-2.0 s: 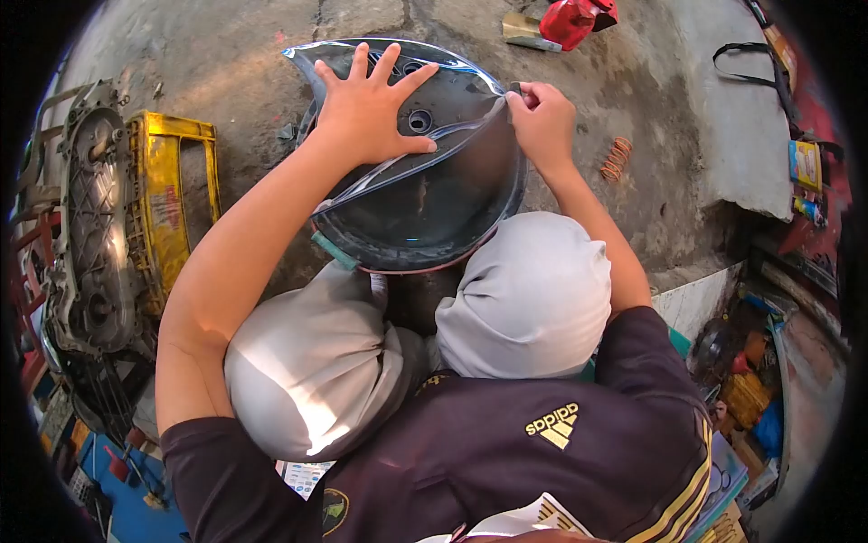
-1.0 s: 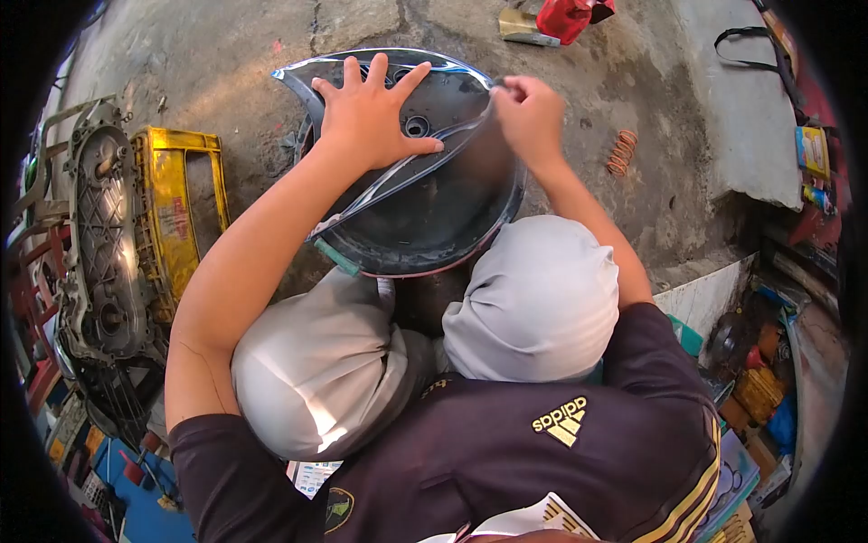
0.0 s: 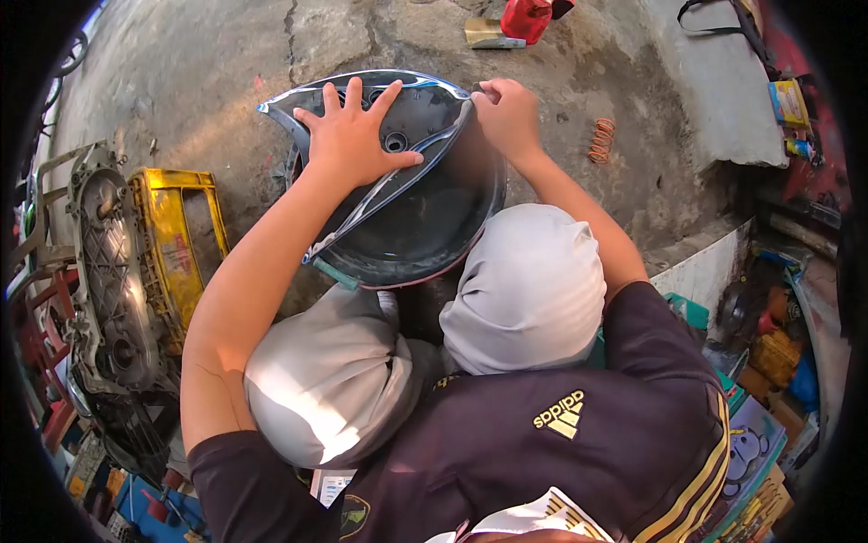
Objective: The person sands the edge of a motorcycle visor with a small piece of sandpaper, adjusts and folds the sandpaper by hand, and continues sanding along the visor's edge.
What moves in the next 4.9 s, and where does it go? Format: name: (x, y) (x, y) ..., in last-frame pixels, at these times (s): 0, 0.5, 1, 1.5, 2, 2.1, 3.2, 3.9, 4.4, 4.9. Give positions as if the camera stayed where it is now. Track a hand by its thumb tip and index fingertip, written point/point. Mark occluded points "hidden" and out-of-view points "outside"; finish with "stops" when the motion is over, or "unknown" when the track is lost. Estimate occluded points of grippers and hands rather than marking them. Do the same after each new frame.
small piece of dark sandpaper: (480, 91) (462, 104) (455, 115) (447, 124) (451, 114) (459, 97) (437, 132) (460, 93) (446, 123) (445, 122)
right hand: (468, 102)/(471, 93) (460, 115)/(462, 104) (456, 122)/(457, 108) (447, 132)/(443, 119) (449, 129)/(445, 113) (460, 108)/(461, 93) (442, 137)/(441, 126) (457, 113)/(453, 97) (467, 139)/(448, 123) (447, 141)/(445, 116)

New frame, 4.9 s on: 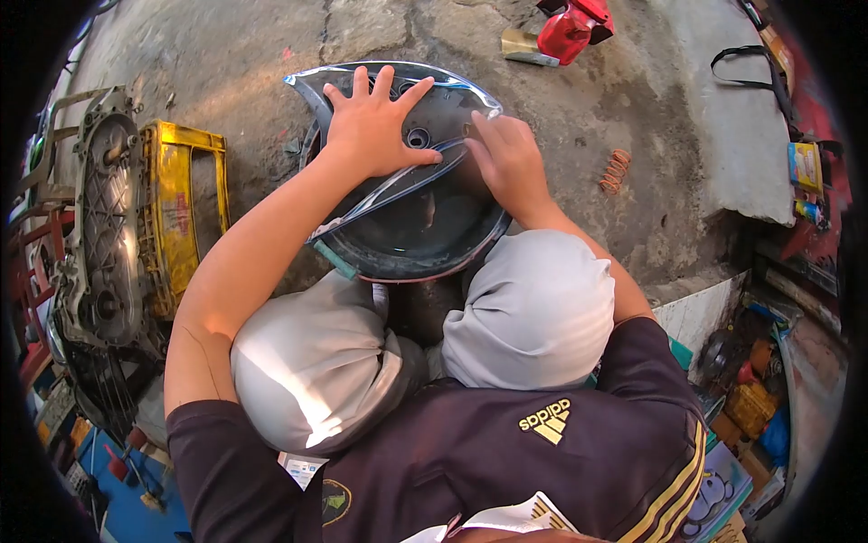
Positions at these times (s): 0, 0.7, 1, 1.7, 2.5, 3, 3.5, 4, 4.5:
small piece of dark sandpaper: (472, 128) (482, 120) (483, 120) (488, 127) (450, 119) (451, 118) (455, 129) (459, 121) (462, 121)
right hand: (470, 146)/(473, 121) (479, 145)/(482, 121) (470, 144)/(483, 123) (491, 157)/(485, 133) (469, 132)/(467, 120) (466, 135)/(465, 110) (470, 147)/(461, 128) (488, 139)/(463, 117) (468, 138)/(469, 121)

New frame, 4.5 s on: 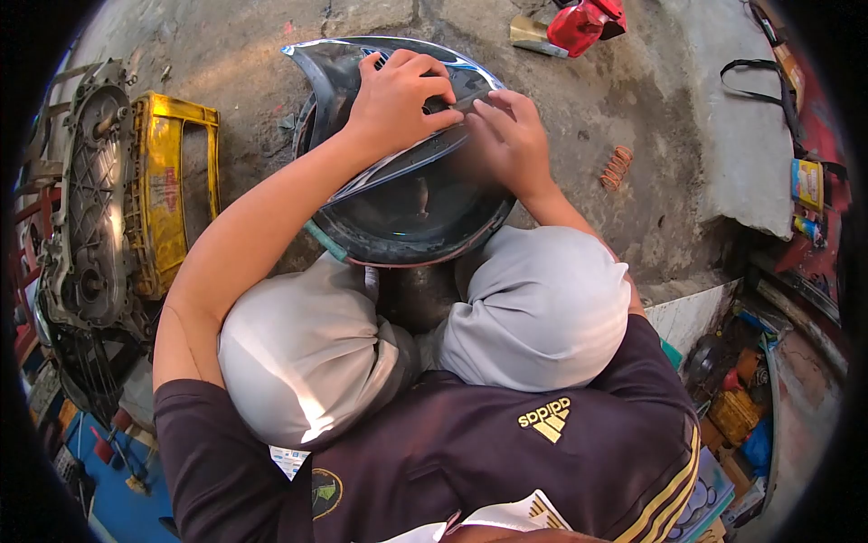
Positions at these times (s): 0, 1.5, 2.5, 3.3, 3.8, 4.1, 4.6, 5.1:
small piece of dark sandpaper: (468, 103) (491, 105) (514, 93) (504, 100) (498, 102) (505, 100) (496, 99) (478, 122)
left hand: (448, 114)/(438, 103) (427, 124)/(437, 105) (433, 129)/(467, 86) stops
right hand: (473, 121)/(476, 103) (475, 120)/(495, 104) (499, 114)/(517, 99) (490, 121)/(501, 100) (489, 123)/(504, 105) (490, 122)/(504, 104) (489, 121)/(502, 103) (471, 143)/(478, 123)

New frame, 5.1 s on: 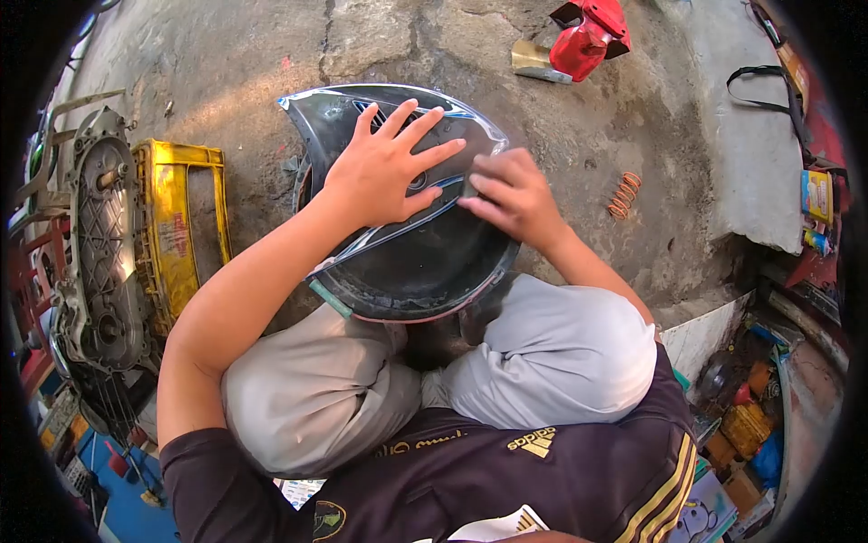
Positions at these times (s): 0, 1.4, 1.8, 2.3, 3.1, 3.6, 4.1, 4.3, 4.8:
small piece of dark sandpaper: (476, 178) (476, 168) (486, 165) (479, 175) (490, 159) (490, 154) (502, 148) (487, 162) (482, 170)
right hand: (469, 200)/(475, 181) (468, 187)/(483, 173) (474, 177)/(491, 169) (465, 192)/(479, 184) (481, 189)/(488, 172) (484, 177)/(493, 161) (496, 165)/(509, 148) (483, 182)/(493, 166) (473, 197)/(479, 180)

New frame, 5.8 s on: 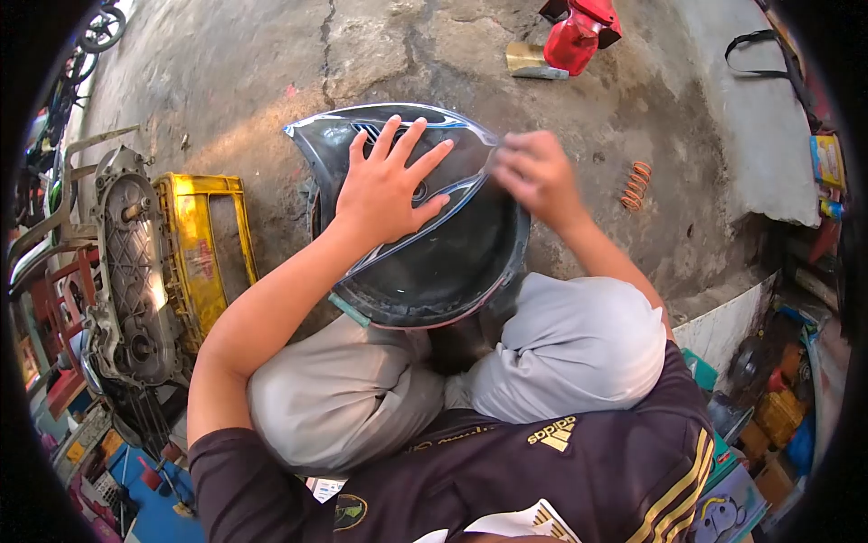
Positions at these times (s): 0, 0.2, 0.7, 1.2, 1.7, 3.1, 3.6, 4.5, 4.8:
small piece of dark sandpaper: (498, 156) (502, 150) (512, 154) (505, 152) (496, 149) (500, 150) (498, 147) (481, 164) (483, 167)
right hand: (499, 173)/(502, 156) (498, 174)/(500, 157) (511, 167)/(521, 152) (506, 166)/(512, 150) (498, 162)/(502, 144) (504, 161)/(506, 142) (506, 157)/(504, 138) (491, 180)/(485, 166) (489, 191)/(480, 177)

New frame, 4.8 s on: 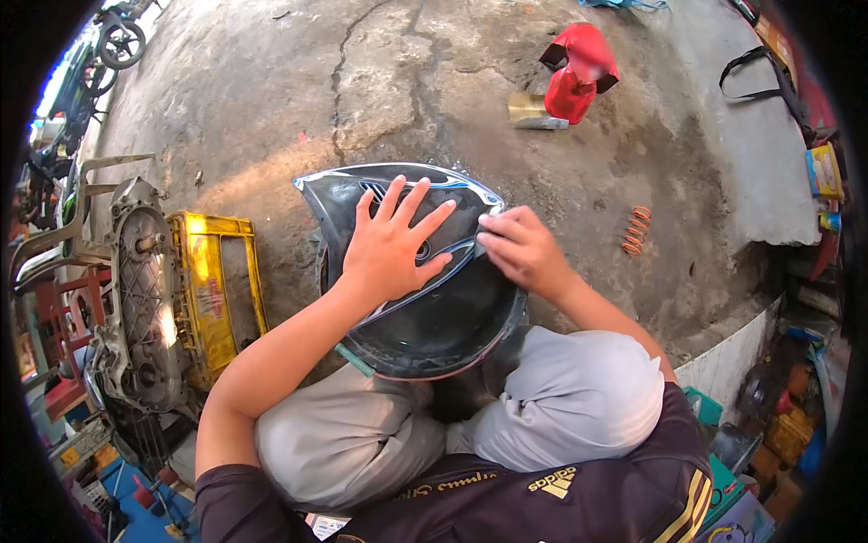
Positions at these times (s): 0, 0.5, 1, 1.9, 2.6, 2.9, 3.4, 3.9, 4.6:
small piece of dark sandpaper: (484, 227) (479, 229) (475, 240) (495, 205) (487, 220) (491, 219) (482, 235) (603, 262) (480, 344)
black motorcycle visor panel with blue and white trim: (397, 239) (398, 238) (397, 239) (398, 237) hidden hidden hidden (395, 258) (375, 440)
right hand: (489, 250)/(481, 237) (486, 251)/(477, 240) (490, 247)/(480, 234) (502, 219)/(498, 206) (498, 233)/(492, 219) (500, 230)/(495, 215) (497, 233)/(489, 219) (615, 261)/(621, 254) (520, 314)/(501, 266)

